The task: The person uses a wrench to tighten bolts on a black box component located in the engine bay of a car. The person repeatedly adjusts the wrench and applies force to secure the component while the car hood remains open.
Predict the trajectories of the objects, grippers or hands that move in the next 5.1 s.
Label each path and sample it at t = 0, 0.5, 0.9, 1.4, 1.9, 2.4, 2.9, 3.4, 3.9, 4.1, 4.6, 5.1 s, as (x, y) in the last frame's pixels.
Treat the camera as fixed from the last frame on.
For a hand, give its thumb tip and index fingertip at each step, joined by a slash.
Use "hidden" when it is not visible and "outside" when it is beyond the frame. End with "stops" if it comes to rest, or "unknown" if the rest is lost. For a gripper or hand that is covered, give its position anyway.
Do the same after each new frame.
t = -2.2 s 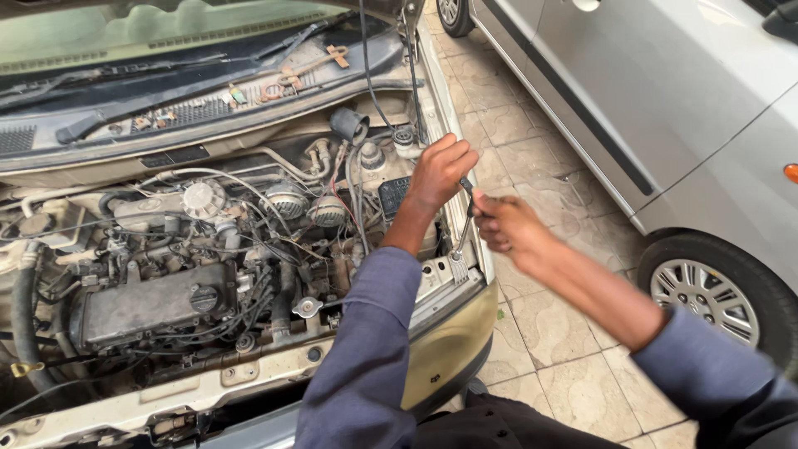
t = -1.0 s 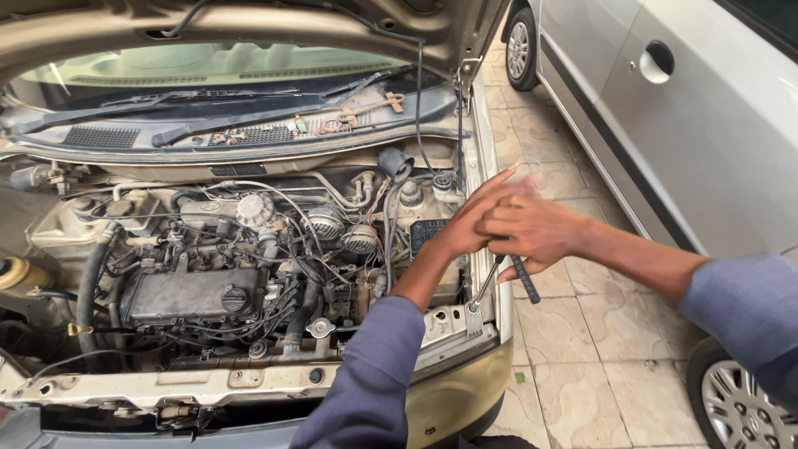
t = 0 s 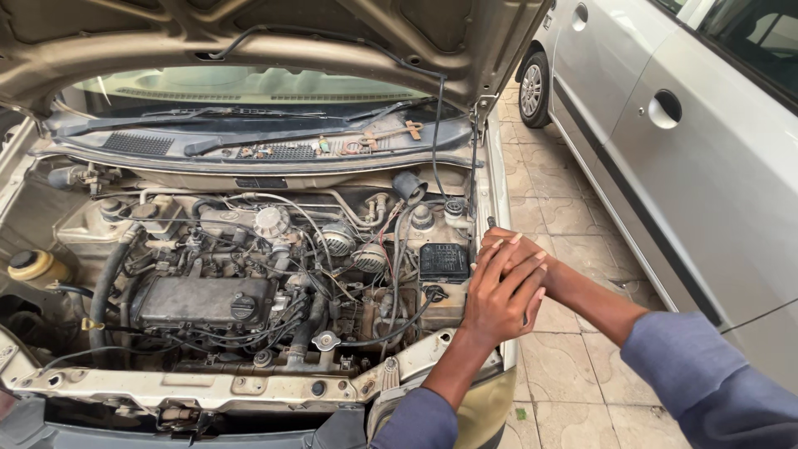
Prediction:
left hand: (539, 288)/(540, 268) (505, 277)/(529, 252) (485, 266)/(524, 240) (496, 269)/(501, 229) (501, 292)/(492, 279) (512, 269)/(491, 272) (479, 262)/(482, 259) (482, 263)/(479, 253) (478, 246)/(482, 245) (477, 242)/(485, 239) (496, 252)/(501, 248) (508, 253)/(507, 254)
right hand: (482, 272)/(490, 271) (485, 255)/(488, 251) (498, 263)/(499, 251) (498, 273)/(498, 247) (512, 280)/(521, 261) (503, 272)/(506, 254) (487, 265)/(507, 261) (476, 264)/(503, 274) (483, 261)/(507, 275) (486, 266)/(507, 260) (516, 266)/(532, 284) (525, 277)/(533, 299)

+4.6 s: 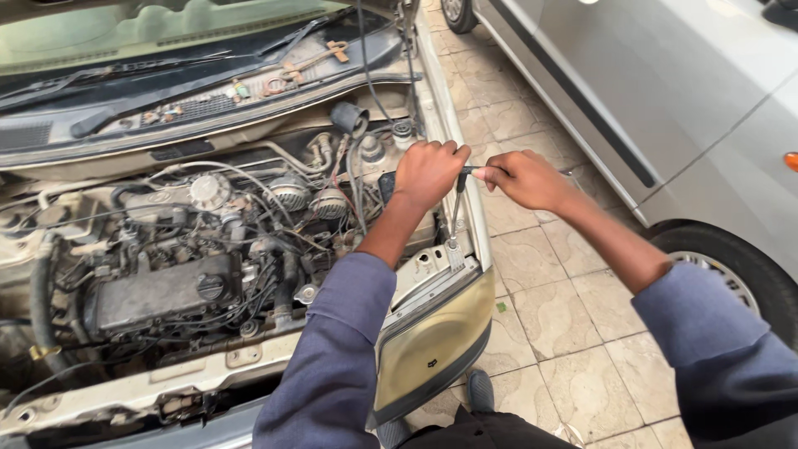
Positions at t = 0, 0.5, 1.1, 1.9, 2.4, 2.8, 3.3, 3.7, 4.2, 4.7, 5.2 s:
left hand: (454, 165)/(457, 160) (465, 163)/(465, 165) (480, 159)/(473, 160) (436, 173)/(454, 120) (515, 230)/(490, 173) (524, 197)/(517, 163) (525, 192)/(519, 160) (518, 180)/(524, 145) (509, 186)/(530, 160) (469, 201)/(507, 171) (464, 202)/(507, 174)
right hand: (476, 173)/(494, 187) (486, 182)/(497, 202) (493, 186)/(487, 208) (494, 211)/(458, 202) (454, 209)/(444, 194) (453, 199)/(459, 185) (452, 198)/(464, 182) (449, 194)/(462, 178) (436, 189)/(457, 179) (441, 175)/(444, 168) (452, 176)/(454, 164)

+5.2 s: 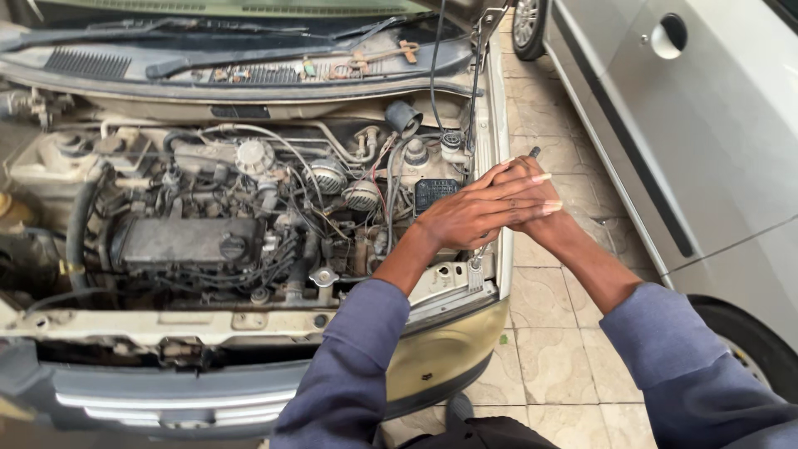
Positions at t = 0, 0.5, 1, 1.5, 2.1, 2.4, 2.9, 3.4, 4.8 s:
T-handle socket wrench: (501, 215) (531, 222) (542, 158) (391, 245) (348, 301) (365, 267) (402, 249) (409, 250) (395, 251)
left hand: (496, 225)/(548, 208) (449, 262)/(464, 224) (330, 352)/(322, 317) (375, 279)/(351, 210) (332, 212)/(320, 216) (343, 204)/(333, 196) (372, 246)/(374, 222) (381, 251)/(380, 237) (371, 226)/(368, 228)
right hand: (489, 197)/(494, 186) (528, 203)/(548, 210) (522, 138)/(548, 142) (366, 229)/(382, 227) (359, 311)/(357, 301) (435, 299)/(432, 302) (471, 254)/(456, 241) (466, 261)/(453, 250) (457, 267)/(446, 251)

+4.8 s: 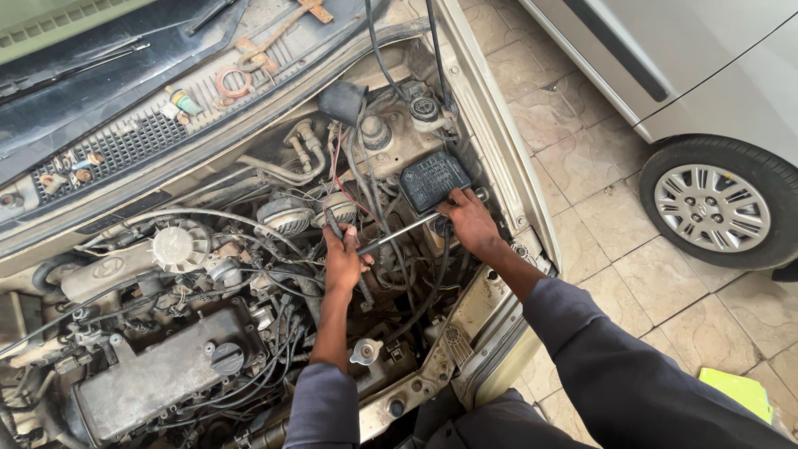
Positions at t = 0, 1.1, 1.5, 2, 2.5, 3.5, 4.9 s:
T-handle socket wrench: (389, 237) (397, 241) (406, 242) (415, 239) (399, 230) (404, 226) (399, 232)
left hand: (351, 227)/(347, 228) (385, 269)/(361, 251) (391, 265)/(373, 256) (375, 249)/(376, 256) (369, 224)/(366, 245) (384, 239)/(366, 238) (386, 248)/(372, 238)
right hand: (458, 220)/(438, 208) (446, 222)/(439, 207) (455, 292)/(455, 279) (452, 286)/(458, 276) (452, 285)/(457, 275) (442, 275)/(440, 259) (425, 224)/(417, 219)

